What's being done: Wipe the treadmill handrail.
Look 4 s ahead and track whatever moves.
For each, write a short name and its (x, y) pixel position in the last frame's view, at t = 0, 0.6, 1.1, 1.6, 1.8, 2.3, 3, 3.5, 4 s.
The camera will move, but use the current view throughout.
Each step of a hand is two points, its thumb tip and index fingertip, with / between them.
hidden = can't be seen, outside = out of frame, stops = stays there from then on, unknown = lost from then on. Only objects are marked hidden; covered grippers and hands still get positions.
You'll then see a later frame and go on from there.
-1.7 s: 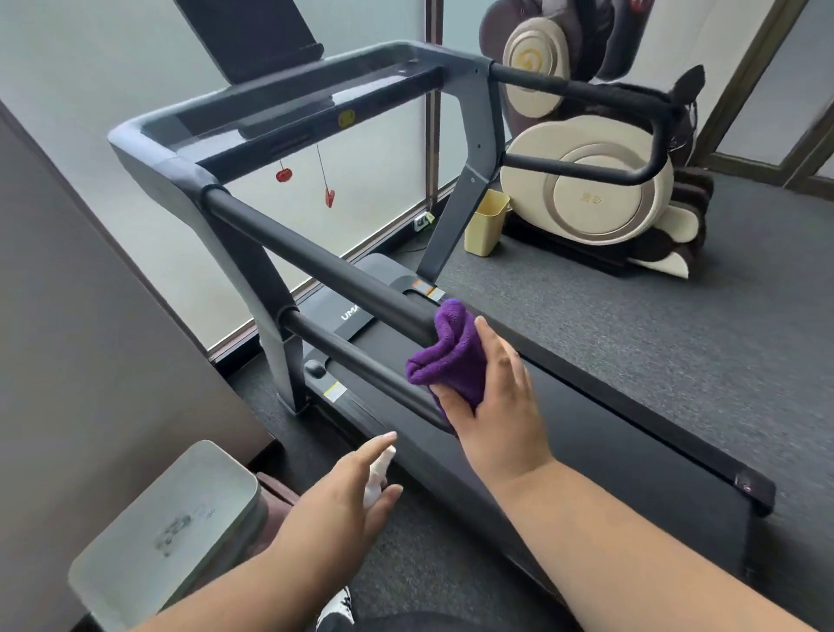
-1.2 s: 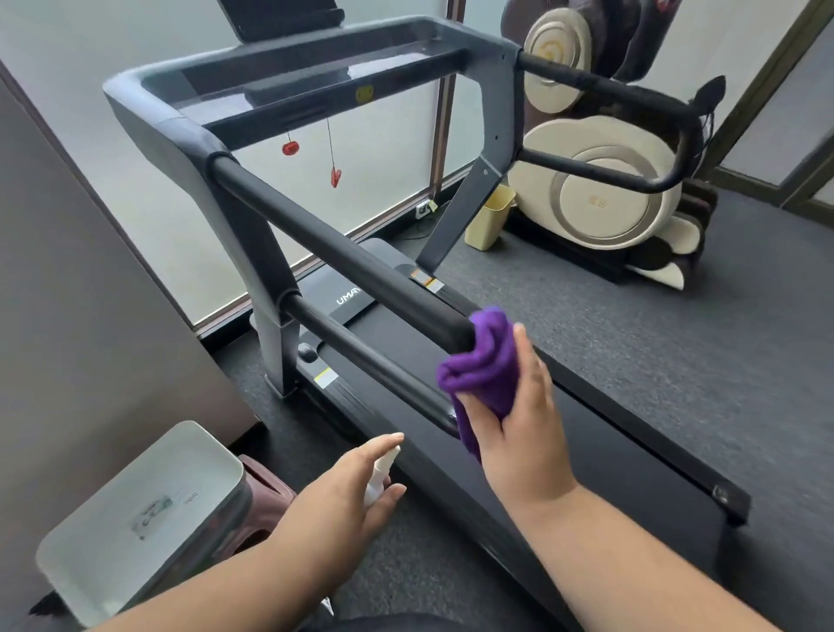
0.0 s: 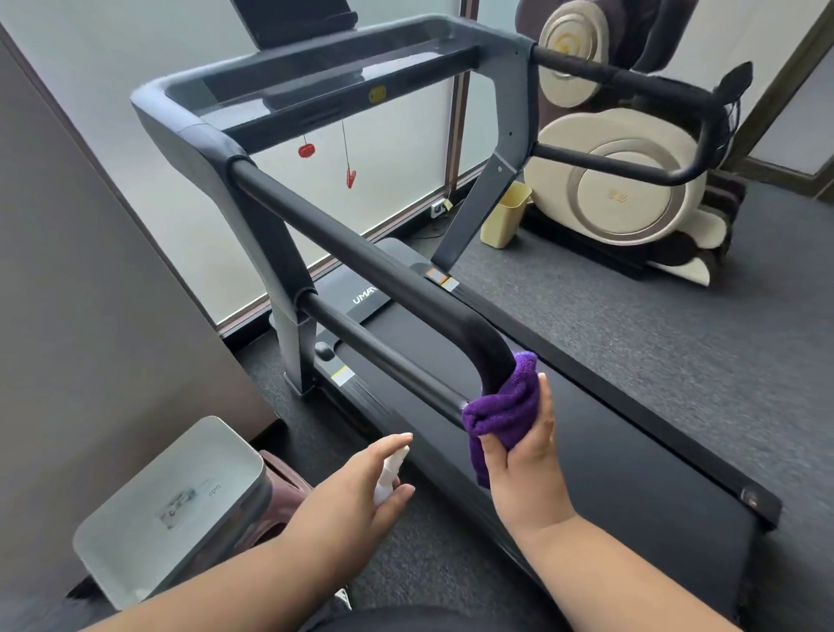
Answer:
purple cloth: (503, 410) (394, 411) (426, 378) (409, 378) (420, 382) (365, 345) (423, 385) (361, 337) (318, 319)
small white spray bottle: (388, 477) (360, 446) (342, 428) (340, 429) (344, 434) (311, 420) (337, 428) (268, 403) (236, 380)
left hand: (413, 489)/(413, 438) (372, 431)/(386, 429) (358, 435)/(351, 392) (358, 438)/(350, 395) (363, 442)/(354, 400) (329, 431)/(323, 388) (357, 444)/(352, 394) (286, 414)/(286, 370) (252, 389)/(249, 346)
right hand: (477, 422)/(535, 369) (392, 470)/(369, 406) (424, 391)/(425, 346) (418, 408)/(407, 348) (436, 427)/(404, 355) (377, 379)/(347, 321) (430, 433)/(390, 376) (373, 383)/(333, 337) (340, 356)/(306, 320)

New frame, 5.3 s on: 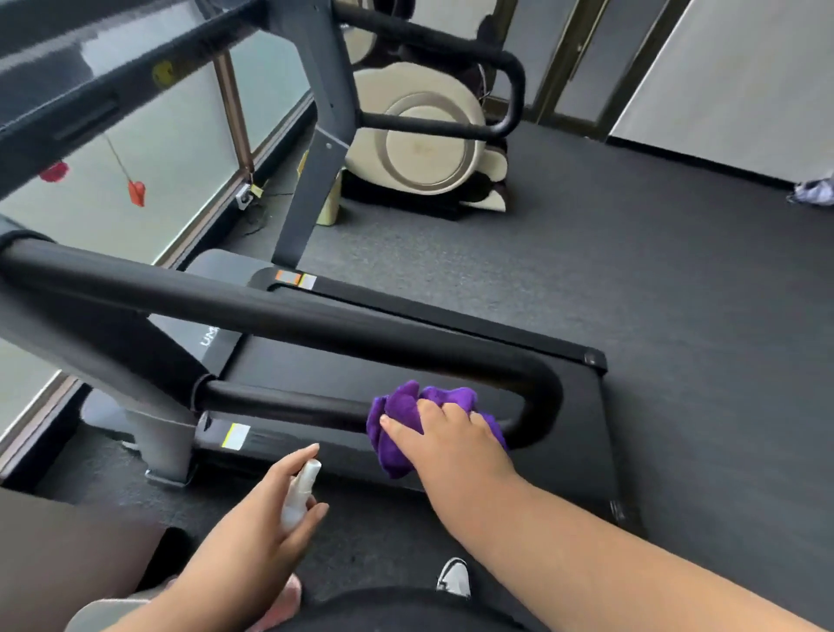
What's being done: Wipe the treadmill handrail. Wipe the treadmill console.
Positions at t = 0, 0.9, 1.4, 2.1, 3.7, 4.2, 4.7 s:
purple cloth: (420, 420) (577, 464) (485, 346) (568, 477) hidden hidden hidden
small white spray bottle: (300, 495) (355, 494) (368, 498) (498, 506) hidden hidden hidden
left hand: (325, 516)/(323, 454) (372, 519)/(389, 454) (382, 523)/(408, 458) (511, 524)/(519, 447) unknown
right hand: (427, 454)/(383, 401) (565, 507)/(616, 436) (468, 387)/(478, 312) (606, 432)/(558, 430) unknown

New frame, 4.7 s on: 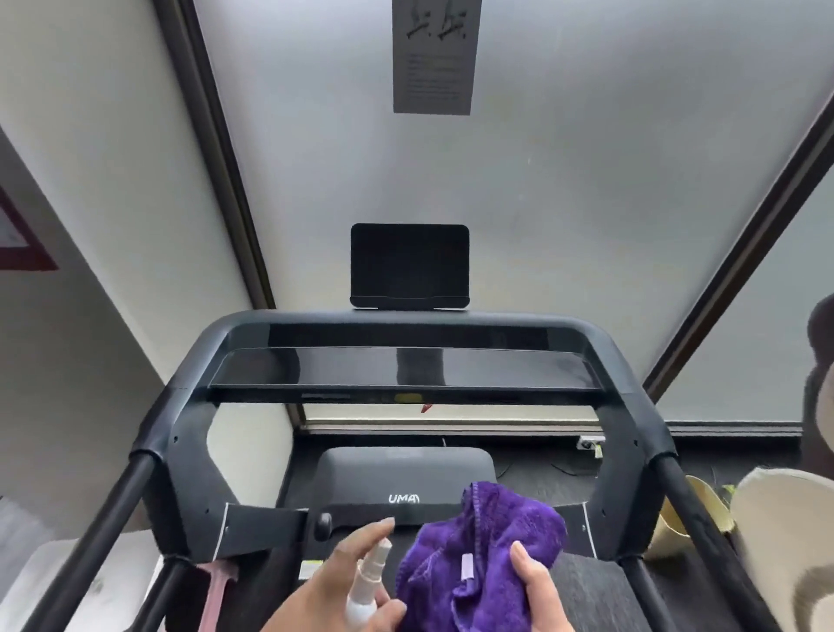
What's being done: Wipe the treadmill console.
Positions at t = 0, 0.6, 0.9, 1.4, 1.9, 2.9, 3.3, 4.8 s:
purple cloth: hidden (432, 384) (448, 319) (425, 342) (380, 347) (271, 351) (300, 357) (363, 351)
small white spray bottle: hidden (339, 360) (356, 342) (382, 337) (316, 351) (237, 376) (227, 373) (274, 361)

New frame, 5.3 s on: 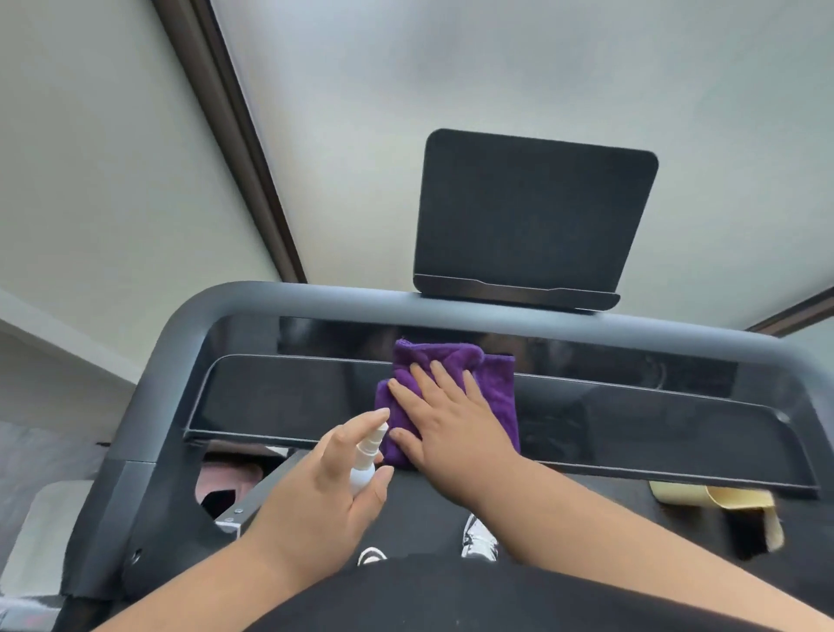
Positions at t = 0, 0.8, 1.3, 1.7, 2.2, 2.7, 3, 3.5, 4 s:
purple cloth: (450, 395) (377, 389) (370, 399) (266, 385) (303, 402) (322, 391) (439, 400) (561, 411) (700, 427)
small white spray bottle: (365, 460) (301, 488) (244, 505) (205, 522) (184, 524) (233, 488) (342, 453) (473, 420) (577, 446)
left hand: (389, 477)/(386, 410) (328, 499)/(319, 431) (278, 508)/(258, 442) (242, 525)/(210, 464) (221, 522)/(181, 465) (276, 493)/(237, 430) (375, 464)/(359, 399) (488, 443)/(498, 378) (580, 466)/(613, 406)
right hand: (396, 426)/(396, 378) (307, 450)/(327, 369) (321, 478)/(328, 398) (223, 448)/(217, 379) (252, 473)/(255, 400) (275, 462)/(279, 389) (386, 461)/(393, 391) (516, 441)/(507, 390) (669, 457)/(641, 407)

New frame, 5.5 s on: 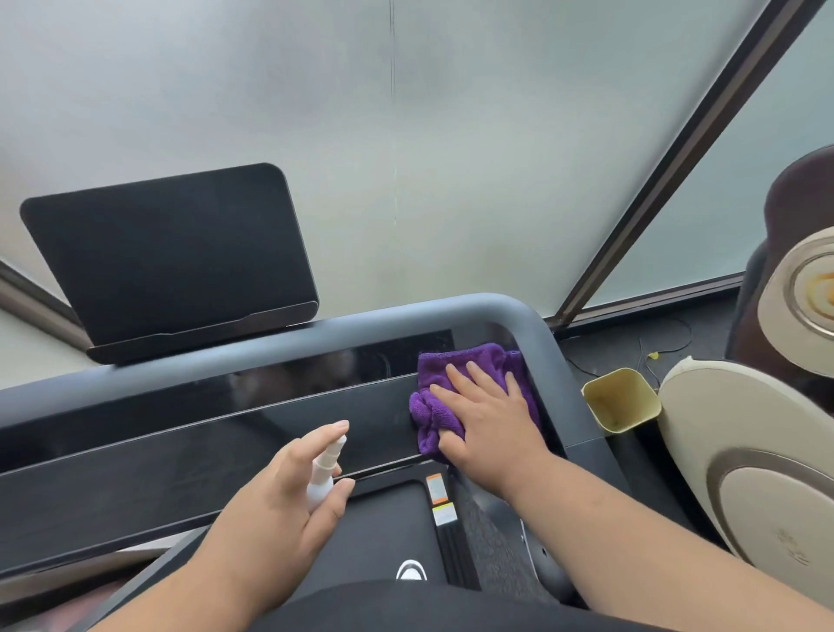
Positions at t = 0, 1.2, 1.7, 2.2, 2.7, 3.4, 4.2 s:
purple cloth: (472, 395) (299, 440) (306, 426) (181, 448) (93, 480) outside (30, 539)
small white spray bottle: (323, 473) (177, 554) (104, 561) outside outside outside outside
left hand: (348, 496)/(354, 428) (219, 556)/(194, 487) (147, 563)/(121, 490) outside outside outside outside
right hand: (445, 430)/(430, 384) (258, 526)/(251, 433) (234, 499)/(270, 416) (114, 515)/(155, 432) (54, 559)/(59, 490) outside (11, 562)/(38, 489)

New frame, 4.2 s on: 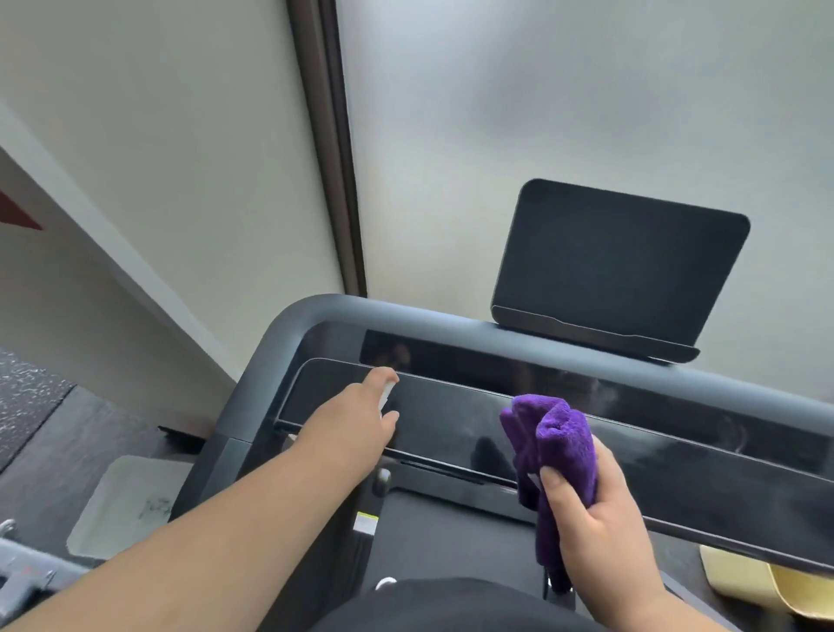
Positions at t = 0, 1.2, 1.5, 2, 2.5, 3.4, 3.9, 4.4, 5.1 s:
purple cloth: (551, 463) (790, 600) outside outside (738, 461) (719, 465) (738, 472) (700, 465) (565, 434)
small white spray bottle: (386, 395) (733, 466) (766, 493) (726, 504) (686, 510) (670, 514) (616, 512) (549, 503) (449, 492)
left hand: (390, 406)/(391, 373) (737, 486)/(756, 452) (771, 504)/(788, 481) (739, 532)/(757, 471) (691, 540)/(723, 481) (676, 540)/(699, 482) (633, 541)/(641, 478) (563, 527)/(581, 469) (466, 514)/(477, 455)
right hand: (543, 475)/(550, 422) outside/(772, 559) outside outside (685, 501)/(677, 443) (681, 509)/(674, 454) (683, 500)/(680, 448) (658, 502)/(651, 446) (543, 462)/(526, 420)

